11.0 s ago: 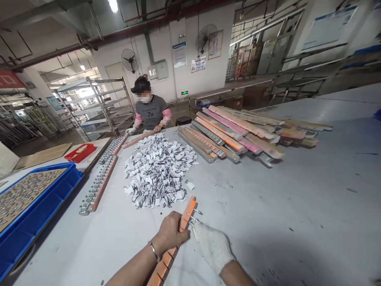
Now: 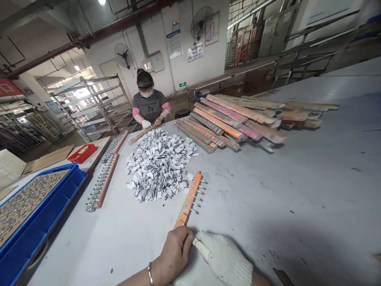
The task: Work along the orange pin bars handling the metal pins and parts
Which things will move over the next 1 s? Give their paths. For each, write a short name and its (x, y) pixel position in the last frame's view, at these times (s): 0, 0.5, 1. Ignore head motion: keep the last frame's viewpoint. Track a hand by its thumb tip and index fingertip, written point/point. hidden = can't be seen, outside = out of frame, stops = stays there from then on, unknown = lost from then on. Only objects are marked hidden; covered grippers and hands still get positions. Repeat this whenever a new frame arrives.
orange bar with metal pins: (182, 222) (180, 228) (188, 216)
left hand: (192, 231)/(190, 242) (186, 229)/(183, 219) (171, 200)/(174, 202)

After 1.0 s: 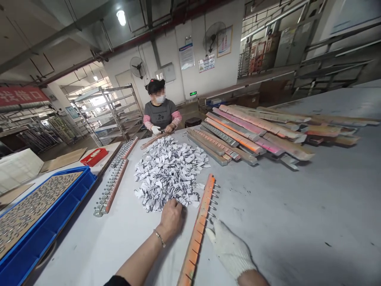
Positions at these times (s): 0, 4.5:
left hand: (180, 213)/(183, 215) (200, 242)/(194, 234)
right hand: (211, 229)/(207, 219) (215, 248)/(218, 251)

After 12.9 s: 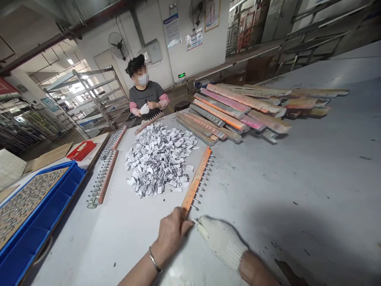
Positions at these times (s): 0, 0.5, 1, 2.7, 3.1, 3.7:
left hand: (190, 223)/(185, 218) (185, 225)/(182, 220) (176, 194)/(181, 193) (183, 225)/(182, 221) (184, 226)/(181, 222) (190, 225)/(180, 221)
right hand: (204, 225)/(202, 230) (199, 218)/(194, 222) (198, 214)/(194, 208) (201, 224)/(195, 227) (200, 225)/(194, 231) (196, 222)/(192, 223)

